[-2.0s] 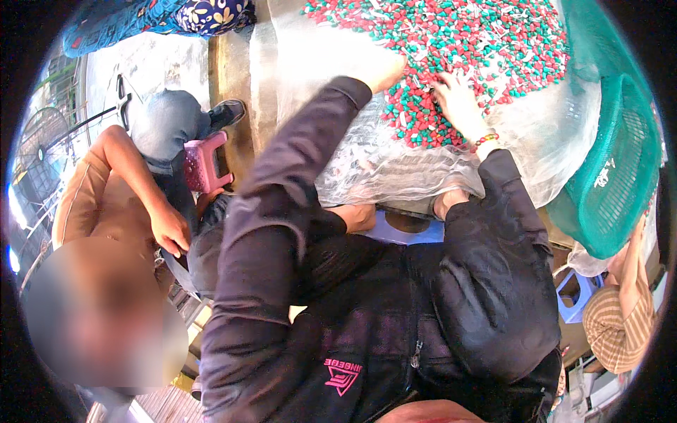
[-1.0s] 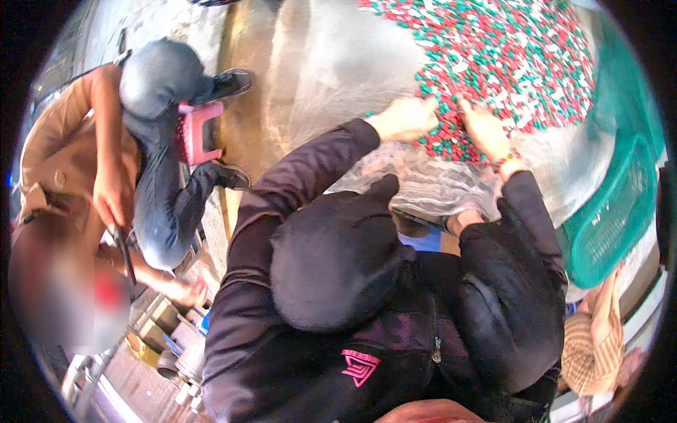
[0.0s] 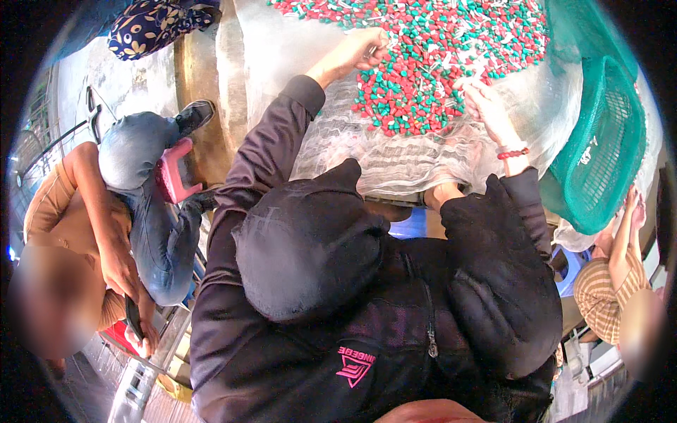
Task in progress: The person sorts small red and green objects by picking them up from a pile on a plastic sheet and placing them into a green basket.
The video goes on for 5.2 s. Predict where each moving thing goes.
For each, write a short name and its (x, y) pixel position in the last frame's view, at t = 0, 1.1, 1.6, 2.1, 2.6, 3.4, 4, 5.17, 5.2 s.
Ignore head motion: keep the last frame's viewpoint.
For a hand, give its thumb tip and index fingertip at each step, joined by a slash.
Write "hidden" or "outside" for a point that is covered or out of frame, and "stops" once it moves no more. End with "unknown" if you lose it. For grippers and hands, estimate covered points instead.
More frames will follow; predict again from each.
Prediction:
left hand: (388, 40)/(384, 48) (362, 42)/(361, 44) (372, 74)/(366, 77) (374, 65)/(367, 64) (378, 72)/(374, 64) (351, 55)/(344, 49) (400, 44)/(391, 44) (373, 57)/(365, 52) (374, 55)/(367, 52)
right hand: (464, 89)/(458, 92) (481, 76)/(480, 92) (424, 95)/(430, 91) (474, 78)/(467, 92) (447, 72)/(446, 64) (452, 92)/(449, 78) (481, 74)/(473, 88) (458, 90)/(460, 94) (453, 92)/(456, 93)

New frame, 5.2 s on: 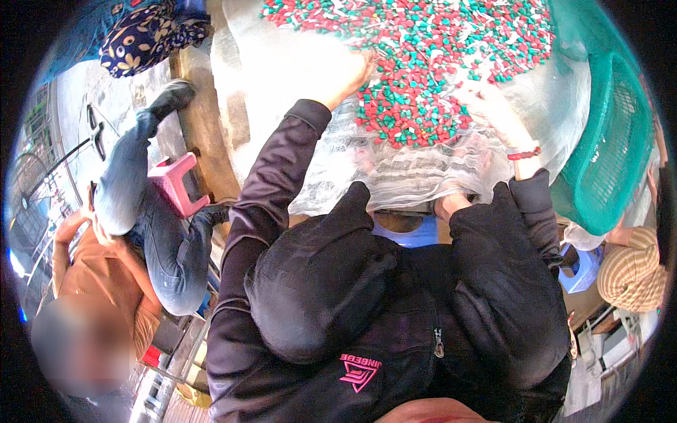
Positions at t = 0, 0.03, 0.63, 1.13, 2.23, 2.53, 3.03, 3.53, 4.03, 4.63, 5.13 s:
bunch of small silvery-white pieces: (475, 100) (470, 100) (463, 100) hidden (452, 105) (477, 116) (490, 109) (475, 106) (465, 104) (466, 99) (466, 94)
left hand: (371, 65)/(362, 60) (372, 63)/(364, 60) (392, 89)/(381, 97) (387, 96)/(379, 91) (391, 77)/(395, 91) (423, 119)/(416, 130) (410, 118)/(409, 111) (355, 77)/(361, 81) (366, 118)/(374, 110) (386, 96)/(379, 91) (385, 93)/(391, 105)
right hand: (462, 96)/(464, 100) (456, 98)/(459, 98) (456, 102)/(453, 97) (480, 98)/(477, 104) (437, 113)/(436, 104) (463, 114)/(460, 110) (489, 95)/(483, 97) (444, 95)/(444, 76) (457, 93)/(449, 92) (437, 75)/(445, 76) (464, 78)/(453, 74)

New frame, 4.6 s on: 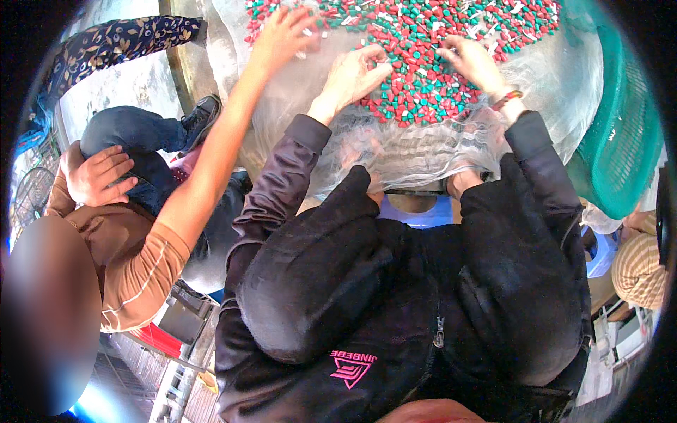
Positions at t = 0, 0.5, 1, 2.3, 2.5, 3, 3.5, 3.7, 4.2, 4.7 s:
bunch of small silvery-white pieces: (474, 71) (474, 66) hidden hidden hidden hidden hidden hidden (461, 64) (470, 74)
bunch of small silvery-white pieces: hidden hidden hidden hidden hidden hidden (336, 21) (261, 43) hidden hidden
left hand: (389, 71)/(381, 67) (384, 67)/(393, 79) (464, 111)/(464, 99) (439, 56)/(442, 50) (423, 81)/(420, 76) (347, 26)/(338, 20) (335, 20)/(340, 24) (252, 44)/(265, 39) (307, 77)/(292, 83) (302, 67)/(304, 62)
right hand: (441, 47)/(451, 48) (470, 48)/(458, 45) (445, 91)/(439, 70) (474, 61)/(479, 51) (460, 57)/(464, 39) (445, 62)/(439, 49) (430, 61)/(429, 46) (433, 53)/(434, 54) (465, 45)/(460, 50) (468, 58)/(469, 67)

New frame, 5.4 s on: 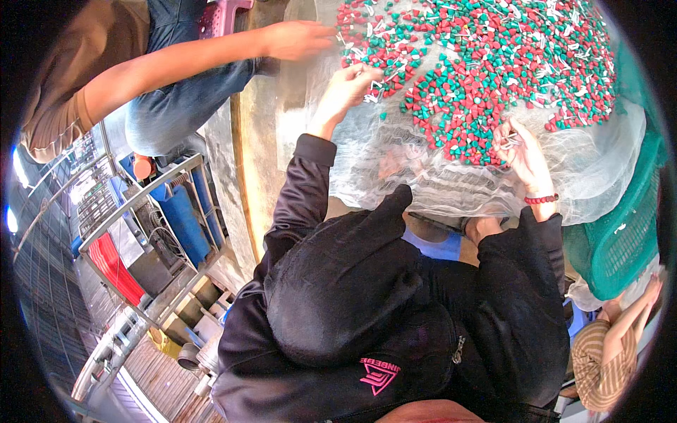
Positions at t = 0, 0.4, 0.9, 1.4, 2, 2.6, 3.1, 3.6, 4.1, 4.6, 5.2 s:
bunch of small silvery-white pieces: (512, 141) (516, 137) (516, 143) hidden hidden (443, 78) (449, 91) (455, 105) (448, 104) (442, 104) hidden
bunch of small silvery-white pieces: hidden hidden hidden hidden hidden hidden (325, 85) (330, 84) (335, 83) (340, 82) (364, 83)
left hand: (367, 69)/(376, 78) (395, 72)/(387, 75) (383, 100)/(371, 98) (340, 77)/(344, 80) (368, 80)/(364, 79) (361, 76)/(350, 74) (332, 67)/(340, 77) (384, 83)/(374, 83) (370, 106)/(364, 99) (350, 61)/(360, 77) (367, 78)/(370, 83)
right hand: (515, 119)/(508, 133) (517, 114)/(512, 131) (515, 119)/(512, 138) (510, 112)/(511, 124) (415, 71)/(414, 61) (425, 60)/(424, 72) (403, 77)/(406, 73) (441, 78)/(444, 103) (393, 110)/(399, 107) (431, 77)/(432, 92) (405, 85)/(399, 75)

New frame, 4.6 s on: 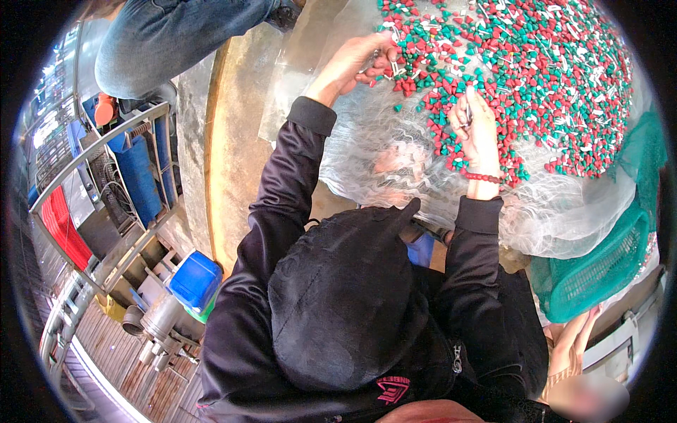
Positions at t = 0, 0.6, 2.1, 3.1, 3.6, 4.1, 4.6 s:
bunch of small silvery-white pieces: (467, 117) hidden hidden (494, 90) (597, 286) (590, 267) (590, 267)
bunch of small silvery-white pieces: (373, 61) (394, 69) hidden hidden hidden hidden hidden
left hand: (395, 43)/(396, 63) (400, 65)/(399, 71) (428, 55)/(424, 50) (441, 41)/(440, 20) (422, 58)/(433, 40) (495, 70)/(503, 63) (525, 104)/(547, 84)
right hand: (469, 90)/(464, 105) (431, 84)/(428, 71) (448, 74)/(452, 71) (534, 86)/(520, 84) (616, 295)/(604, 278) (640, 256)/(650, 239) (536, 141)/(561, 116)

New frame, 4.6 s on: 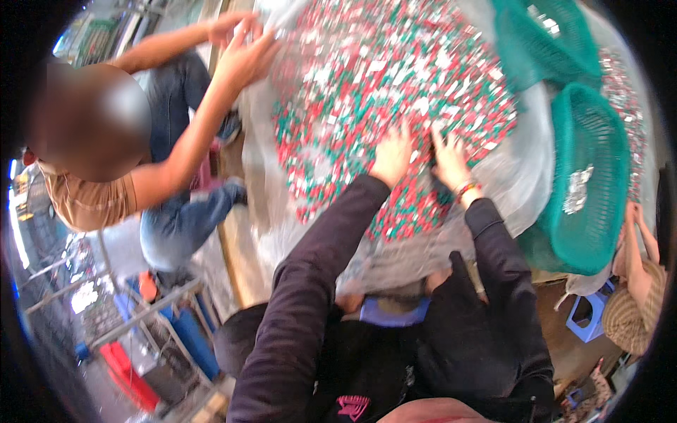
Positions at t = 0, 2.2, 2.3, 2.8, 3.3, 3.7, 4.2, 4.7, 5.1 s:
bunch of small silvery-white pieces: hidden hidden hidden (464, 187) (467, 189) (470, 191) (468, 199) (467, 206) (444, 202)
left hand: (402, 152)/(400, 123) (405, 169)/(399, 168) (385, 163)/(387, 168) (397, 202)/(383, 201) (384, 179)/(382, 183) (380, 160)/(370, 156) (414, 175)/(419, 174) (420, 178)/(421, 179) (387, 144)/(377, 144)
right hand: (440, 165)/(434, 128) (435, 183)/(434, 172) (432, 186)/(433, 177) (460, 173)/(456, 176) (428, 182)/(436, 183) (466, 183)/(466, 195) (441, 190)/(441, 181) (469, 196)/(466, 202) (437, 182)/(439, 196)

